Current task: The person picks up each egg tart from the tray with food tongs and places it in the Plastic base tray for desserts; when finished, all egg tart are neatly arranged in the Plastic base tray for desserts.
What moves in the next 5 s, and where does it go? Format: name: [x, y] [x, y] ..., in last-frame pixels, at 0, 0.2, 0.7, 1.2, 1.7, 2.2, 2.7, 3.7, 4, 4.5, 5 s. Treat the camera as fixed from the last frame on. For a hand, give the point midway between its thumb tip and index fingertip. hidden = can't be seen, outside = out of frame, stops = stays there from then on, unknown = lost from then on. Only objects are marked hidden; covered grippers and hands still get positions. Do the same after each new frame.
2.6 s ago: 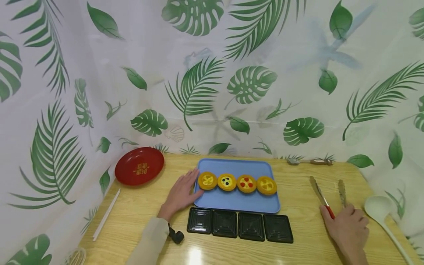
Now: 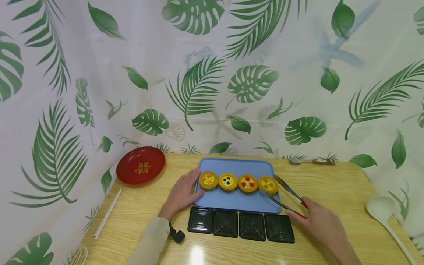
metal tongs with red handles: [290, 200] [289, 200] [288, 201] [289, 201] [293, 199] [290, 198] [268, 208] [227, 227] stops
egg tart with yellow fruit chunks: [268, 185] [268, 185] [268, 185] [269, 184] [272, 181] [267, 179] [244, 192] [201, 217] stops
right hand: [294, 204] [293, 204] [292, 203] [292, 204] [295, 201] [291, 200] [273, 204] [234, 221] stops

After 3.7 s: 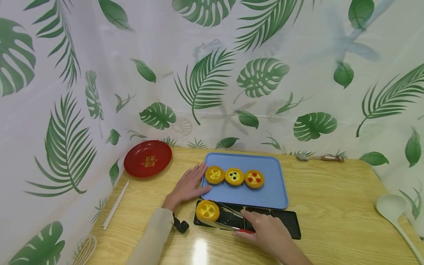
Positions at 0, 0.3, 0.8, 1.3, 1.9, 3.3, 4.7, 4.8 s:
metal tongs with red handles: [233, 222] [232, 221] [231, 220] [233, 221] [255, 204] [273, 193] stops
right hand: [241, 216] [239, 217] [239, 217] [240, 215] [260, 201] [279, 193] [278, 196] [278, 197]

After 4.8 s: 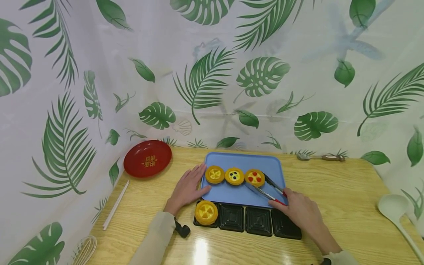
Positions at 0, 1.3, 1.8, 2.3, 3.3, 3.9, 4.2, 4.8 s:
metal tongs with red handles: [272, 192] [273, 195] [267, 207] [263, 223] [258, 230] stops
egg tart with red strawberries: [255, 178] [254, 180] [245, 191] [239, 207] [233, 216] stops
right hand: [278, 197] [279, 199] [274, 206] [269, 220] [262, 227] stops

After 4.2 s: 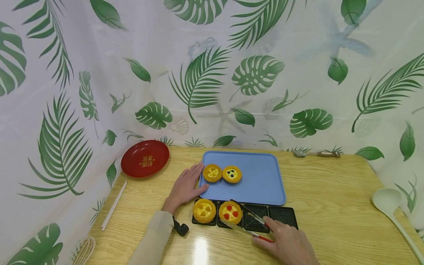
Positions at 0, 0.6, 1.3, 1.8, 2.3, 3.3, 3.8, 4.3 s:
metal tongs with red handles: [254, 226] [255, 224] [257, 210] [257, 193] [254, 187] [250, 187] [251, 187] [255, 187]
right hand: [260, 225] [259, 222] [263, 206] [263, 193] [261, 185] [256, 184] [257, 185] [261, 187]

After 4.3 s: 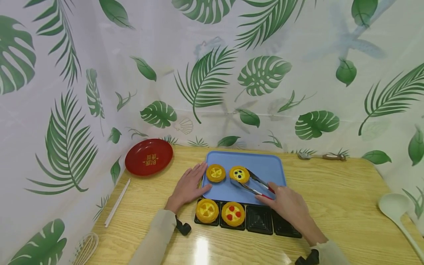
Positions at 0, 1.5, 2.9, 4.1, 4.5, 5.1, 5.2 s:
metal tongs with red handles: [259, 188] [282, 219] [284, 239] [285, 232] [284, 224] [278, 209] [276, 204]
egg tart with blueberries: [239, 174] [260, 200] [261, 218] [261, 214] stops
right hand: [265, 189] [288, 223] [288, 239] [288, 233] [288, 226] [283, 210] [281, 208]

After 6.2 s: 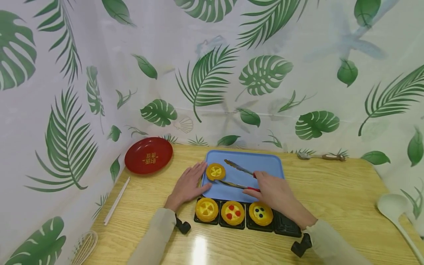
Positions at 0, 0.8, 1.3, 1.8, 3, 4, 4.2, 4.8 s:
metal tongs with red handles: [245, 180] [236, 177] [236, 177] [238, 175] [277, 192] [316, 237] [316, 241] [313, 243]
egg tart with yellow fruit slices: [216, 172] [216, 171] [216, 171] [218, 169] [254, 178] [290, 211] [290, 216] [288, 219]
right hand: [253, 181] [246, 179] [245, 179] [247, 178] [284, 196] [319, 245] [319, 249] [316, 249]

